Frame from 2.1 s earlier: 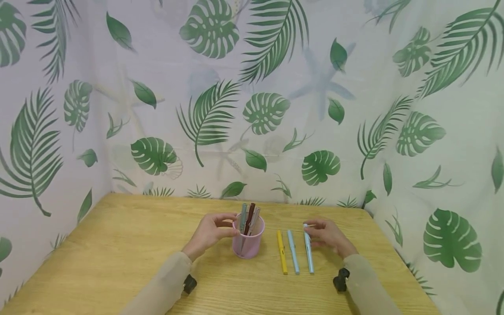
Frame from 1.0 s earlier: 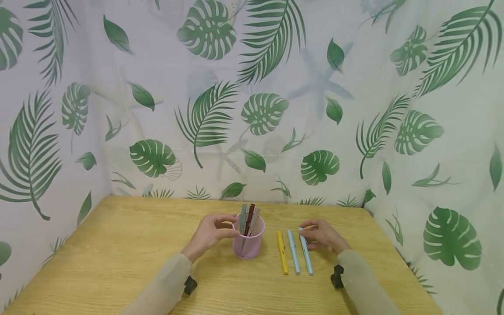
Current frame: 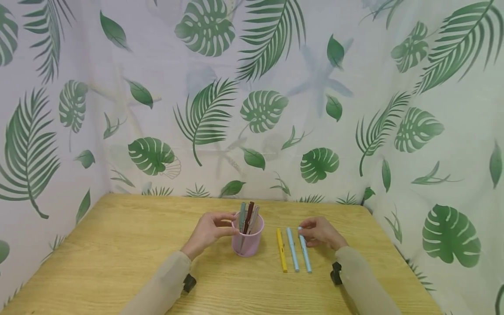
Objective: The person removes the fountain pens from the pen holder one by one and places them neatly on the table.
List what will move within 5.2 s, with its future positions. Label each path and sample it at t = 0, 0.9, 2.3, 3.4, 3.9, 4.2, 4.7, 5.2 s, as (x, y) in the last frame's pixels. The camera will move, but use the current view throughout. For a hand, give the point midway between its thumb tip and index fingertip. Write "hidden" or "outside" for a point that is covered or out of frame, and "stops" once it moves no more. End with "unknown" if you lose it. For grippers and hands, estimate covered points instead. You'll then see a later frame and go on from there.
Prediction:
right hand: (303, 224) (301, 224) (295, 210) (276, 210) (270, 208) (267, 205) (263, 203) (263, 204)

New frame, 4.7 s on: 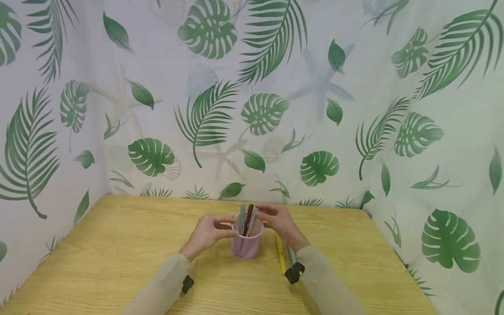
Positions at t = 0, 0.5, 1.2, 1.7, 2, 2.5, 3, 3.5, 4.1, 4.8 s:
pale grayish-pink fountain pen: (251, 227) (252, 227) (256, 223) (260, 219) (262, 215) (266, 212) (272, 210) (280, 211) (287, 221) (299, 228)
right hand: (263, 205) (263, 206) (270, 199) (273, 192) (271, 195) (277, 189) (287, 185) (291, 186) (294, 195) (302, 203)

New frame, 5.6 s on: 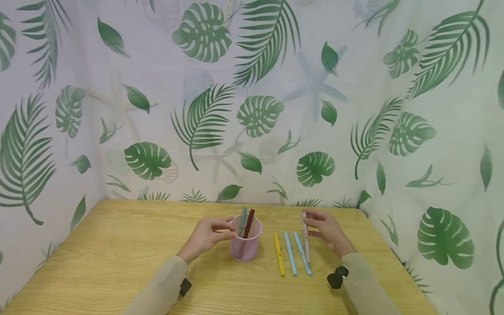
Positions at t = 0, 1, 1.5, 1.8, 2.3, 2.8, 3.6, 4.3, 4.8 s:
pale grayish-pink fountain pen: (306, 237) (313, 250) (312, 252) (311, 252) (312, 252) (311, 253) (311, 253) hidden hidden
right hand: (306, 209) (309, 223) (308, 225) (308, 226) (307, 227) (310, 224) (300, 215) (278, 213) (270, 209)

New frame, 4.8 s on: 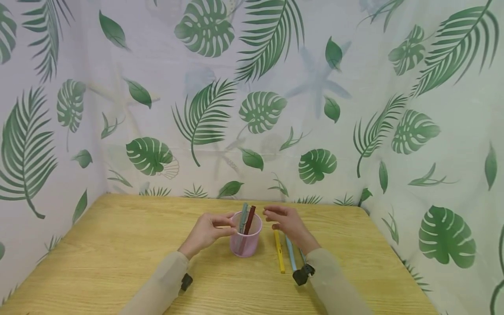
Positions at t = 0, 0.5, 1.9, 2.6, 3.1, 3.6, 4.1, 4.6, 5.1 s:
dark red fountain pen: (248, 226) (248, 226) (250, 226) (253, 223) (254, 218) (255, 216) (256, 215) (260, 214) (272, 212)
right hand: (271, 206) (267, 205) (260, 206) (265, 198) (268, 194) (269, 192) (271, 189) (276, 187) (286, 185)

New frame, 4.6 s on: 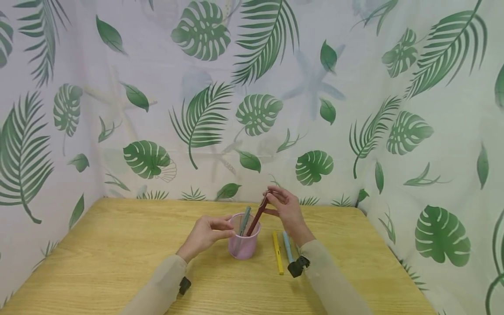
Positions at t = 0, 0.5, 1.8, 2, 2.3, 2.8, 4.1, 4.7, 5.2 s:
dark red fountain pen: (257, 215) (269, 214) (282, 224) (285, 227) (291, 227) (299, 228) (316, 239) (319, 245) (321, 250)
right hand: (274, 188) (284, 187) (291, 195) (292, 196) (296, 197) (302, 199) (312, 210) (314, 217) (315, 221)

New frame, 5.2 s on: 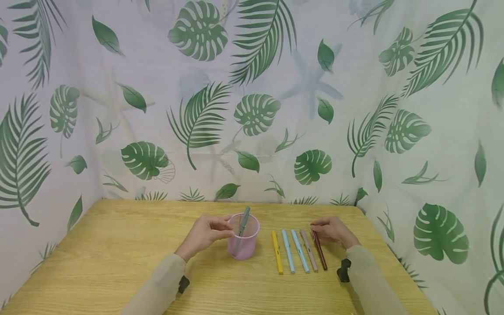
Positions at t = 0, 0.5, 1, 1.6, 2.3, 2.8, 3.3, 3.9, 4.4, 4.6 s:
right hand: (314, 220) (314, 223) (315, 224) (316, 224) (317, 217) (310, 213) (298, 214) (280, 217) (270, 211) (267, 209)

